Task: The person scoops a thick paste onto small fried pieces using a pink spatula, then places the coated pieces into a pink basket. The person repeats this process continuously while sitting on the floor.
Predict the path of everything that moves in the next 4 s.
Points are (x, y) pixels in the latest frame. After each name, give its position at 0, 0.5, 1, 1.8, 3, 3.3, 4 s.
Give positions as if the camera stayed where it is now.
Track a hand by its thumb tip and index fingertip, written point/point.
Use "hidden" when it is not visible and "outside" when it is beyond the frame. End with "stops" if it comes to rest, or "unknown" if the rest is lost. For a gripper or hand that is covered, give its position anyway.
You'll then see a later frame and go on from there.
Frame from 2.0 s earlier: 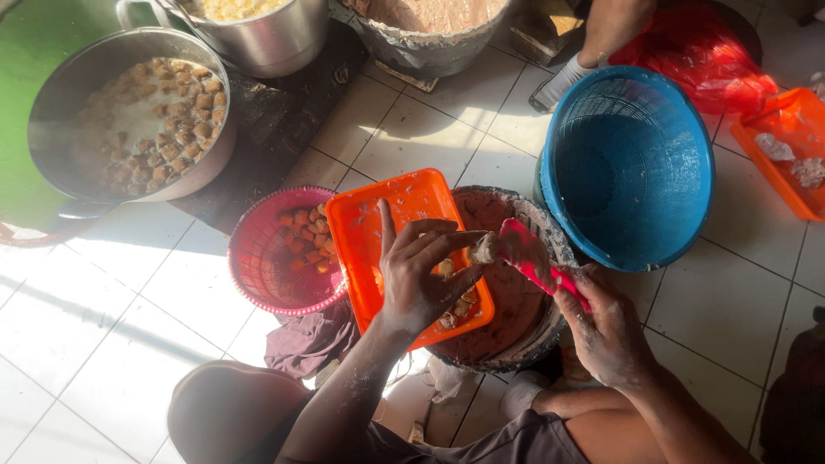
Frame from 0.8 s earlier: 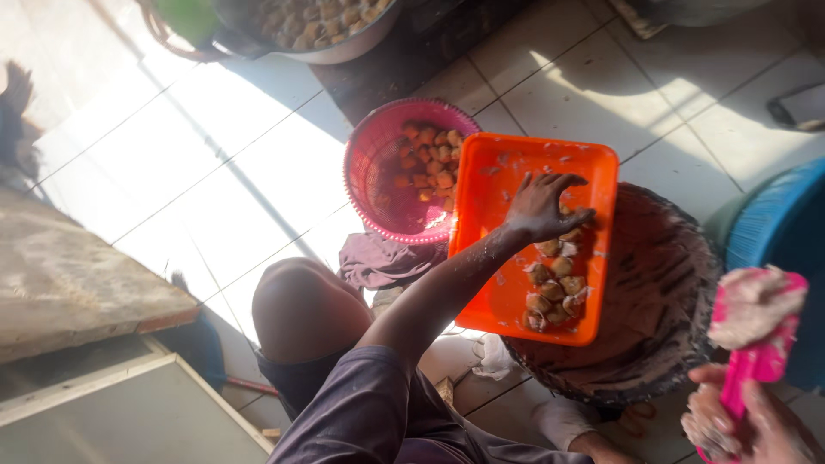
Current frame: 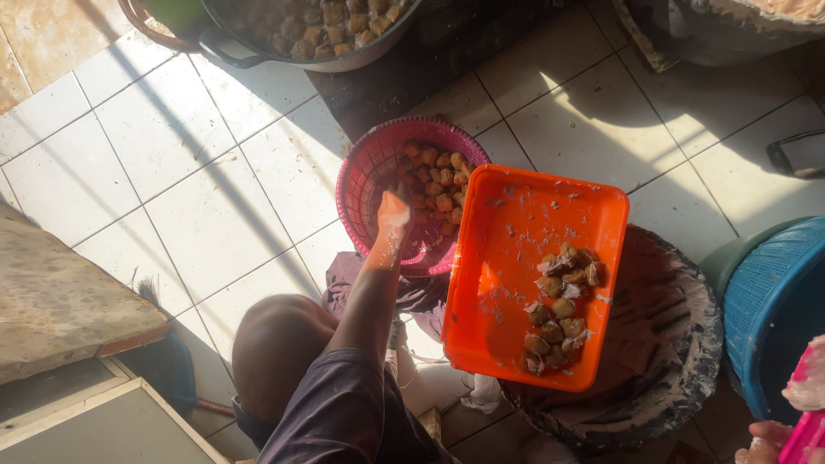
pink spatula: (809, 419) outside outside outside outside outside outside
small fried piece: hidden (721, 407) (730, 417) (703, 347) (717, 377) (663, 291) (589, 236)
left hand: (409, 191)/(406, 185) (732, 455)/(738, 447) outside (783, 431)/(769, 413) outside (717, 378)/(727, 336) (595, 219)/(589, 192)
right hand: (796, 433)/(751, 415) (747, 424)/(739, 399) outside outside outside outside outside

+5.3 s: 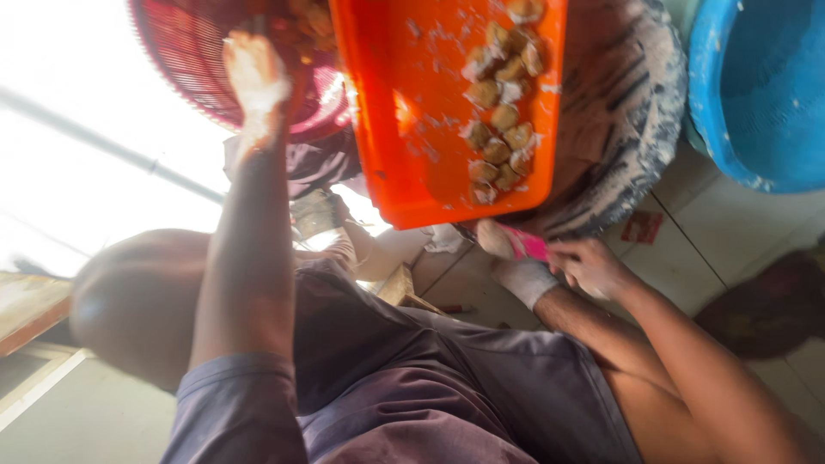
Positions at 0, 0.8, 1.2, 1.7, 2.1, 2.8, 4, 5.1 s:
pink spatula: (522, 244) (696, 206) (775, 203) (782, 193) (797, 191) (813, 205) (808, 194) (824, 245)
small fried piece: hidden hidden hidden (676, 239) (668, 254) (657, 269) (667, 247) (783, 214)
left hand: (277, 49)/(272, 32) (318, 44)/(306, 2) outside (690, 253)/(673, 242) (687, 277)/(683, 277) (681, 295)/(675, 275) (700, 270)/(693, 255) (783, 287)/(813, 169)
right hand: (550, 258)/(543, 250) (684, 265)/(668, 256) (711, 252)/(700, 251) (663, 273)/(691, 256) (700, 269)/(698, 249) (695, 285)/(702, 259) (711, 262)/(701, 252) outside

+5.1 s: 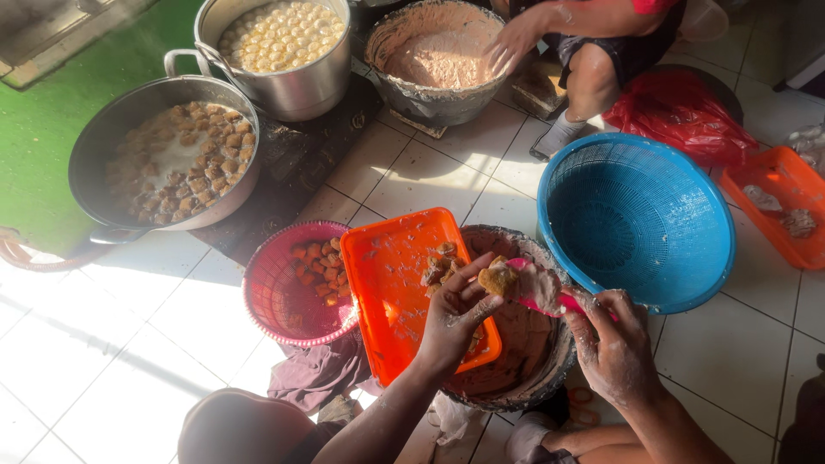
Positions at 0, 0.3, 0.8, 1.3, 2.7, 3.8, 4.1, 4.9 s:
pink spatula: (544, 291) (548, 297) (585, 268) (578, 274) (565, 271) (574, 282) (576, 290) (572, 316)
small fried piece: (496, 277) (493, 282) (423, 250) stops
small fried piece: hidden hidden hidden hidden (481, 301) (526, 341) (521, 298) (532, 309)
left hand: (501, 302)/(492, 257) (493, 301)/(488, 269) (427, 260)/(420, 253) (376, 253)/(358, 240) (495, 297)/(487, 291) (524, 343)/(525, 330) (516, 307)/(517, 306) (543, 333)/(533, 296)
right hand: (568, 314)/(571, 290) (573, 321)/(573, 292) (583, 308)/(564, 297) (586, 297)/(555, 310) (536, 316)/(541, 316) (546, 344)/(549, 334) (573, 331)/(554, 339) (591, 342)/(592, 318)

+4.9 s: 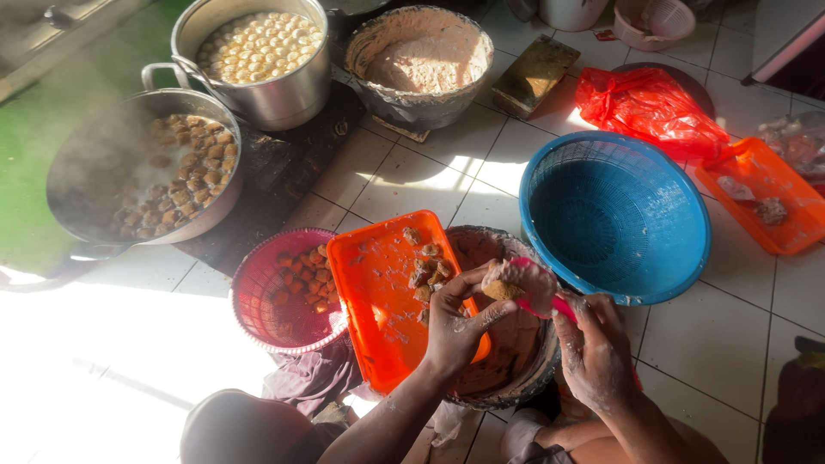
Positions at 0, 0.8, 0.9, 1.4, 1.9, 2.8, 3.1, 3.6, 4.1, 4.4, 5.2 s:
pink spatula: (540, 291) (500, 297) (493, 315) (536, 290) (564, 279) (503, 406) (525, 405) (601, 337) (536, 277) (527, 249) (495, 207)
small fried piece: (500, 286) (450, 288) (456, 290) (394, 263) hidden hidden hidden hidden hidden hidden hidden
left hand: (511, 307)/(501, 273) (464, 291)/(456, 273) (465, 292)/(457, 273) (404, 266)/(392, 259) (338, 255)/(328, 239) (327, 339)/(321, 323) (332, 325)/(335, 332) (313, 313)/(306, 306) (343, 279)/(340, 274) (343, 249)/(341, 244) (450, 274)/(452, 271)
right hand: (557, 315)/(559, 293) (520, 329)/(513, 315) (516, 337)/(502, 328) (538, 320)/(515, 319) (564, 301)/(542, 309) (531, 408)/(527, 407) (561, 412)/(552, 415) (622, 369)/(608, 364) (544, 319)/(538, 315) (513, 298)/(517, 299) (486, 268)/(489, 262)

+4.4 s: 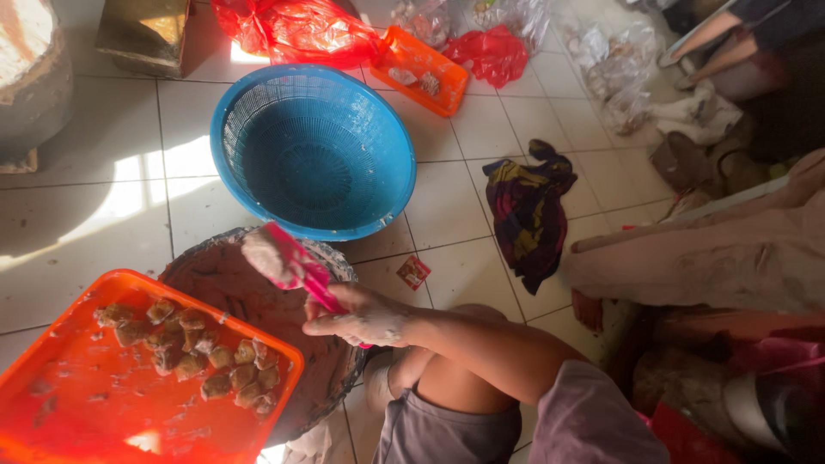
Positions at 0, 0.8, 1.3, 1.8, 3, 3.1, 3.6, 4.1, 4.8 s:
pink spatula: (297, 267) (224, 249) (288, 246) (288, 294) (267, 337) (279, 320) (305, 264) (310, 261) (377, 366)
small fried piece: hidden (255, 331) (247, 307) (211, 330) (201, 349) (201, 352) (207, 329) hidden hidden
left hand: (59, 394)/(49, 390) (232, 339)/(234, 331) (240, 326)/(245, 316) (234, 323)/(238, 307) (223, 340)/(192, 319) (224, 347)/(198, 329) (223, 338)/(196, 325) (107, 381)/(97, 379) (106, 452)/outside
right hand: (313, 331)/(319, 324) (259, 326)/(261, 311) (306, 292)/(308, 298) (324, 303)/(301, 298) (323, 333)/(300, 308) (329, 331)/(305, 311) (343, 296)/(322, 296) (350, 288)/(338, 290) (389, 352)/(393, 354)

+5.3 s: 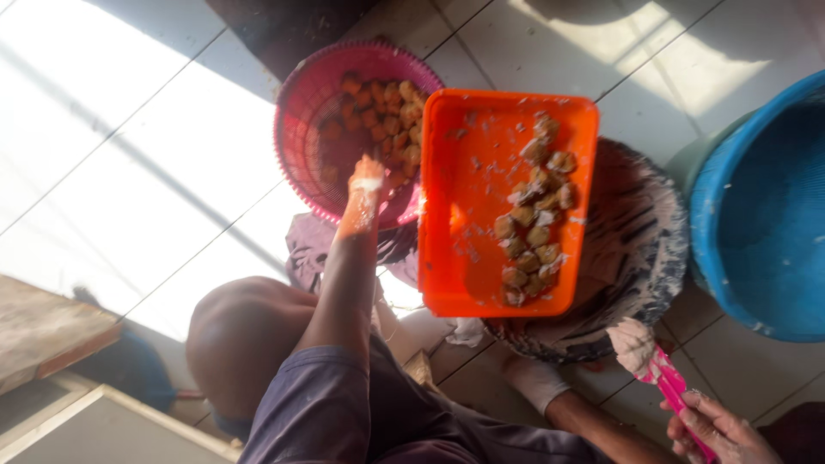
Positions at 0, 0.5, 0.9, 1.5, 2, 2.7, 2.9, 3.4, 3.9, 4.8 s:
pink spatula: (657, 367) (798, 363) (748, 314) (797, 353) (744, 356) (772, 391) (770, 375) (697, 369) (763, 367) (763, 359)
small fried piece: hidden hidden (601, 239) (708, 389) (689, 337) (735, 373) (750, 374) (723, 351) (531, 197) hidden
left hand: (389, 169)/(378, 162) (401, 171)/(386, 152) (591, 263)/(591, 224) (693, 395)/(708, 373) (717, 349)/(708, 325) (743, 405)/(750, 349) (742, 400)/(759, 358) (729, 376)/(731, 334) (538, 209)/(535, 184) (359, 175)/(352, 172)
right hand: (683, 402)/(672, 406) (748, 405)/(734, 377) (675, 357)/(681, 347) (728, 400)/(719, 385) (742, 400)/(687, 376) (777, 435)/(818, 413) (762, 416)/(772, 387) (706, 411)/(691, 376) (747, 416)/(718, 376) (736, 390)/(682, 367)

